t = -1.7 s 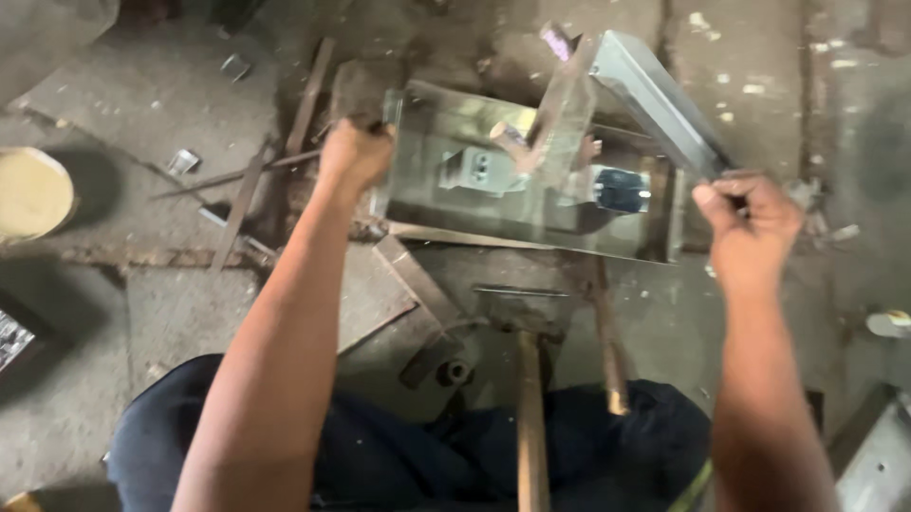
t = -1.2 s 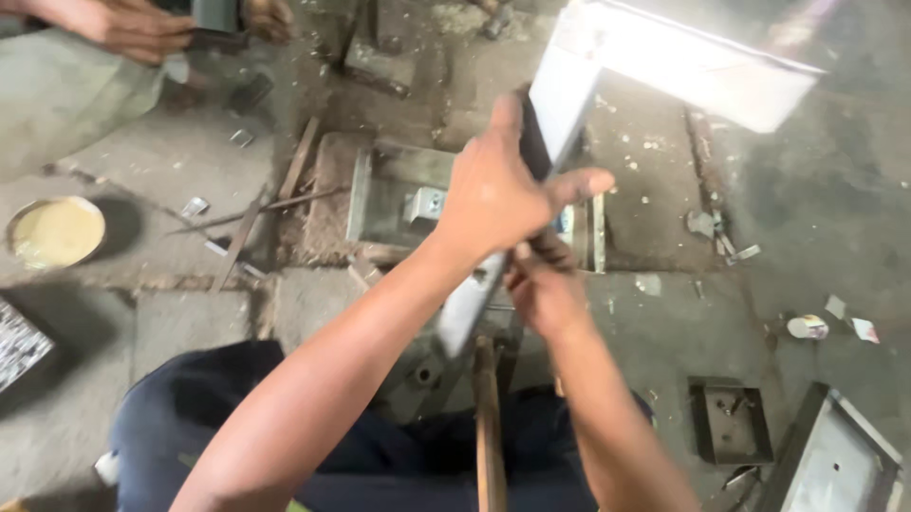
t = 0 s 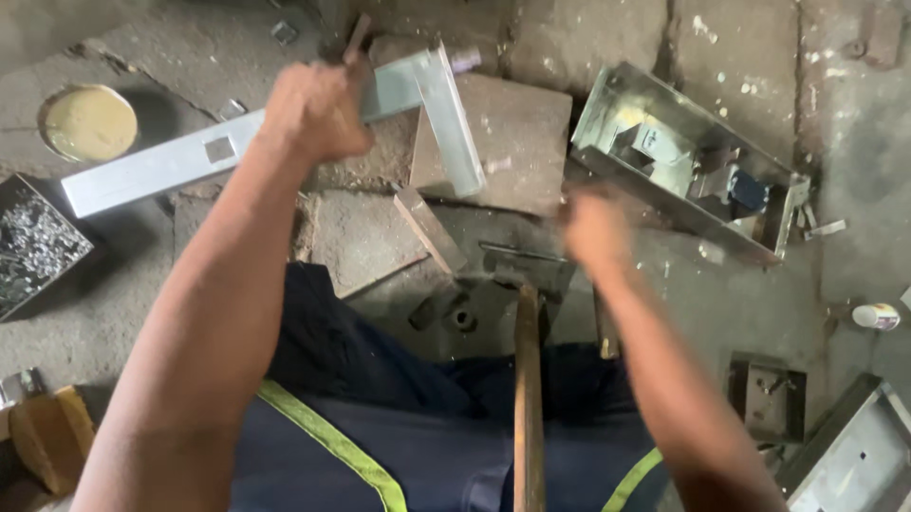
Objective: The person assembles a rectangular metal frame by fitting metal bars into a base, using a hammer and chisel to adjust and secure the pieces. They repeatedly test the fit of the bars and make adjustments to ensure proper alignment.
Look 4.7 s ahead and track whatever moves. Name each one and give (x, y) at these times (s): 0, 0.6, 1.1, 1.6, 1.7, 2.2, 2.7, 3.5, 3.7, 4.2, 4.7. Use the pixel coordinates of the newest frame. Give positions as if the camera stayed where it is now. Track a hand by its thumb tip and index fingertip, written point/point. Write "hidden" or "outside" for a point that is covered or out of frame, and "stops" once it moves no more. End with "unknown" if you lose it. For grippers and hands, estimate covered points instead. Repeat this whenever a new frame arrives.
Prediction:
L-shaped metal bar with square hole: (266, 135) (265, 144) (327, 167) (356, 172) (357, 168) (349, 166) (350, 172) (346, 148) (341, 159) (346, 164) (335, 158)
small ball-peen hammer with wooden handle: (604, 306) (604, 306) (609, 282) (639, 258) (639, 234) (568, 216) (569, 213) (633, 208) (618, 215) (579, 242) (565, 269)
small rectangular steel block: (430, 232) (468, 201) hidden hidden hidden hidden hidden hidden hidden hidden hidden
left hand: (349, 122)/(353, 76) (344, 121)/(342, 85) (409, 168)/(416, 137) (423, 171)/(429, 139) (426, 167)/(431, 137) (431, 168)/(427, 129) (423, 159)/(418, 143) (414, 146)/(407, 130) (410, 139)/(415, 116) (421, 146)/(423, 119) (406, 160)/(390, 154)
right hand: (556, 208)/(561, 199) (474, 220)/(492, 223) (580, 225)/(606, 208) (616, 273)/(626, 245) (610, 275)/(642, 226) (555, 255)/(573, 205) (558, 257)/(578, 204) (612, 259)/(648, 214) (595, 263)/(630, 218) (572, 289)/(596, 243) (559, 309)/(583, 268)

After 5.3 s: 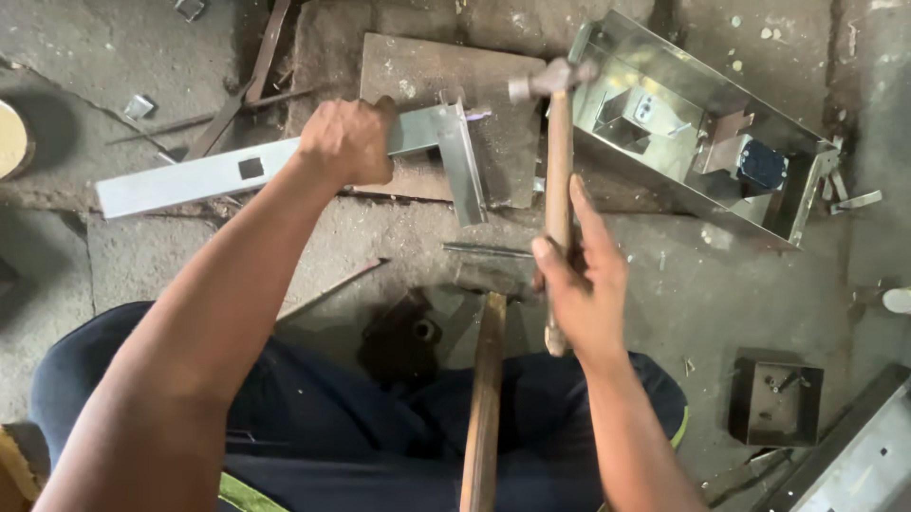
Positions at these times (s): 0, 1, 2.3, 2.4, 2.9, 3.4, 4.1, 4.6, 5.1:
L-shaped metal bar with square hole: (289, 159) (292, 146) (276, 155) (280, 144) (596, 177) (759, 253) (747, 207) (731, 146) (580, 83)
open rectangular metal box base: (697, 134) (697, 134) (697, 134) (697, 134) (697, 134) (697, 134) (697, 129) (509, 123) (509, 131)
small ball-peen hammer with wooden handle: (558, 196) (576, 157) (561, 189) (600, 202) (576, 304) stops
small rectangular steel block: hidden hidden hidden hidden hidden (467, 200) (334, 243) stops
left hand: (374, 146)/(373, 120) (369, 144)/(369, 105) (359, 135)/(355, 97) (361, 126)/(357, 91) (689, 122)/(645, 96) (472, 163)/(421, 105) (568, 91)/(555, 79) (341, 126)/(325, 125) (343, 83)/(346, 81)
right hand: (539, 246)/(575, 185) (541, 225)/(589, 168) (557, 208)/(583, 153) (574, 227)/(600, 179) (579, 257)/(568, 200) (732, 243)/(705, 227) (744, 222)/(698, 222) (685, 195)/(697, 180) (580, 122)/(580, 51)

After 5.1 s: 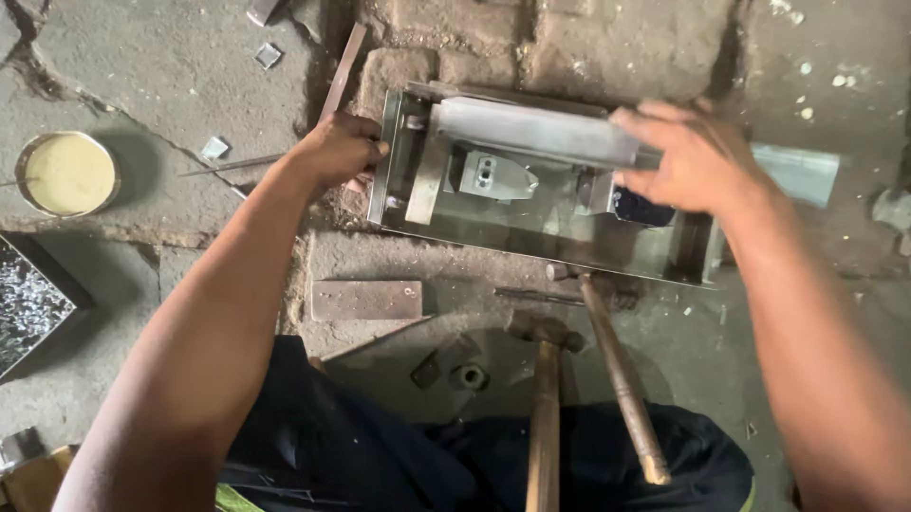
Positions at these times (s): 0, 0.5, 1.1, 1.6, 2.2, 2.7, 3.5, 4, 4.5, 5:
L-shaped metal bar with square hole: (626, 145) (629, 142) (635, 137) (562, 139) stops
open rectangular metal box base: (548, 185) (556, 188) (562, 185) (503, 168) (531, 196) (533, 192) (534, 193) (534, 195) (531, 197) (539, 190)
left hand: (384, 142)/(387, 138) (384, 153)/(387, 148) (388, 154)/(384, 146) (425, 157)/(398, 156) (417, 176)/(341, 112) (412, 179)/(338, 115) (412, 176)/(349, 100) (409, 176)/(344, 99) (407, 180)/(344, 105) (370, 113)/(356, 121)
right hand: (624, 179)/(624, 109) (619, 175)/(614, 112) (625, 175)/(620, 109) (661, 195)/(716, 158) (710, 207)/(736, 195) (715, 193)/(716, 199) (707, 204)/(745, 180) (709, 199)/(734, 184) (708, 200)/(722, 200) (714, 211)/(737, 192)

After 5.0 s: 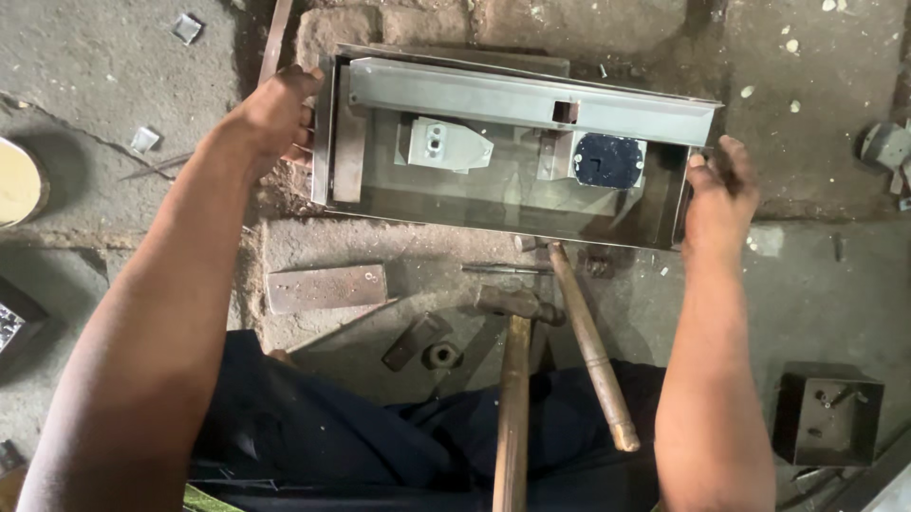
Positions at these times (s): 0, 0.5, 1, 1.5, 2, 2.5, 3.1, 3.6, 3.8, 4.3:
open rectangular metal box base: (510, 152) (511, 155) (511, 156) (503, 153) (500, 149) (505, 133) (502, 130) (514, 138) stops
left hand: (314, 79)/(305, 86) (317, 78)/(334, 88) (292, 62)/(302, 89) (291, 56)/(310, 69) (246, 26)/(297, 55) (241, 17)/(311, 43) (337, 58)/(357, 69) (376, 128)/(342, 126) (377, 131)/(337, 126) (380, 144)/(341, 148)
right hand: (697, 166)/(722, 143) (707, 165)/(710, 147) (711, 165)/(719, 143) (698, 166)/(703, 150) (710, 160)/(712, 146) (751, 151)/(731, 132) (749, 151)/(734, 125) (732, 154)/(731, 132) (715, 154)/(725, 124) (714, 154)/(720, 135)

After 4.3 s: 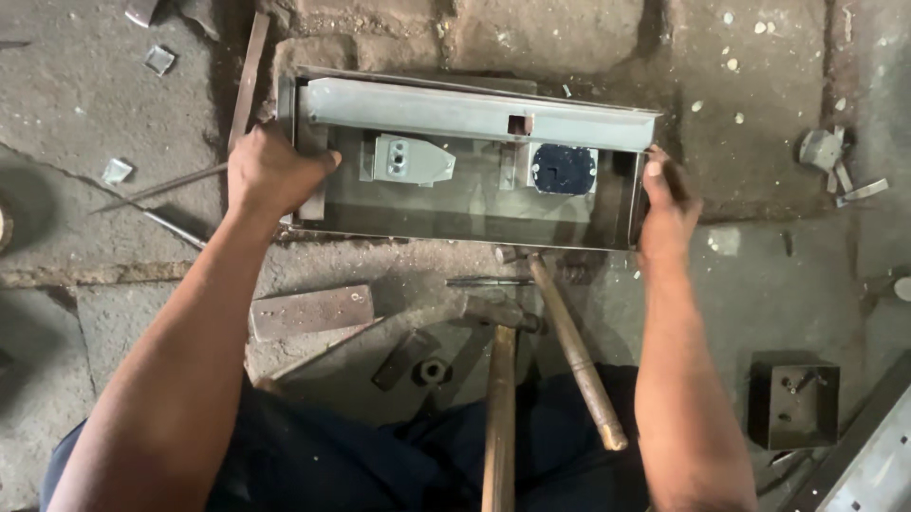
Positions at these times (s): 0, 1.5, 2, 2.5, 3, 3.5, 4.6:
L-shaped metal bar with square hole: (481, 115) (481, 115) (481, 115) (481, 115) (481, 115) (481, 115) (454, 125)
open rectangular metal box base: (467, 161) (457, 157) (453, 176) stops
left hand: (338, 163)/(298, 167) (263, 80)/(281, 98) (335, 157)/(215, 65) (444, 320)/(449, 257) (420, 277)/(422, 242) (484, 311)/(498, 299) (376, 152)/(374, 132)
right hand: (648, 170)/(652, 153) (636, 174)/(644, 152) (485, 190)/(496, 138) outside outside outside (438, 210)/(461, 179)

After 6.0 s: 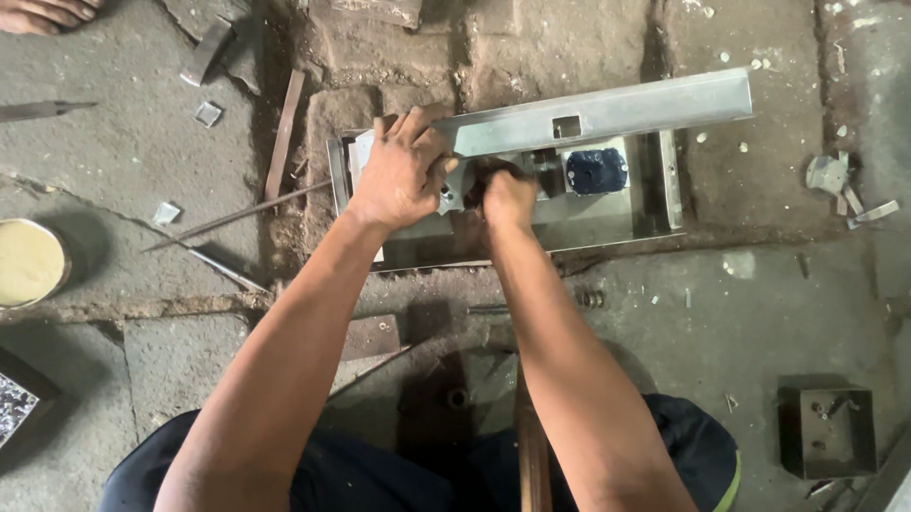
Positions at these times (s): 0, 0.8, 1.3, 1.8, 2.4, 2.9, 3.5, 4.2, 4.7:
L-shaped metal bar with square hole: (534, 129) (526, 129) (536, 114) (553, 118) (542, 119) (537, 133) (539, 135) (528, 130) (538, 137)
left hand: (448, 163)/(444, 147) (453, 179)/(452, 115) (449, 169)/(449, 107) (454, 169)/(455, 101) (443, 165)/(443, 110) (444, 177)/(448, 116) (449, 182)/(446, 118) (433, 170)/(435, 125) (442, 180)/(442, 140)
right hand: (499, 168)/(486, 170) (484, 160)/(479, 177) (496, 169)/(489, 164) (494, 163)/(507, 150) (523, 173)/(517, 163) (493, 182)/(484, 184) (458, 169)/(454, 146) (520, 181)/(488, 161) (506, 189)/(482, 163)

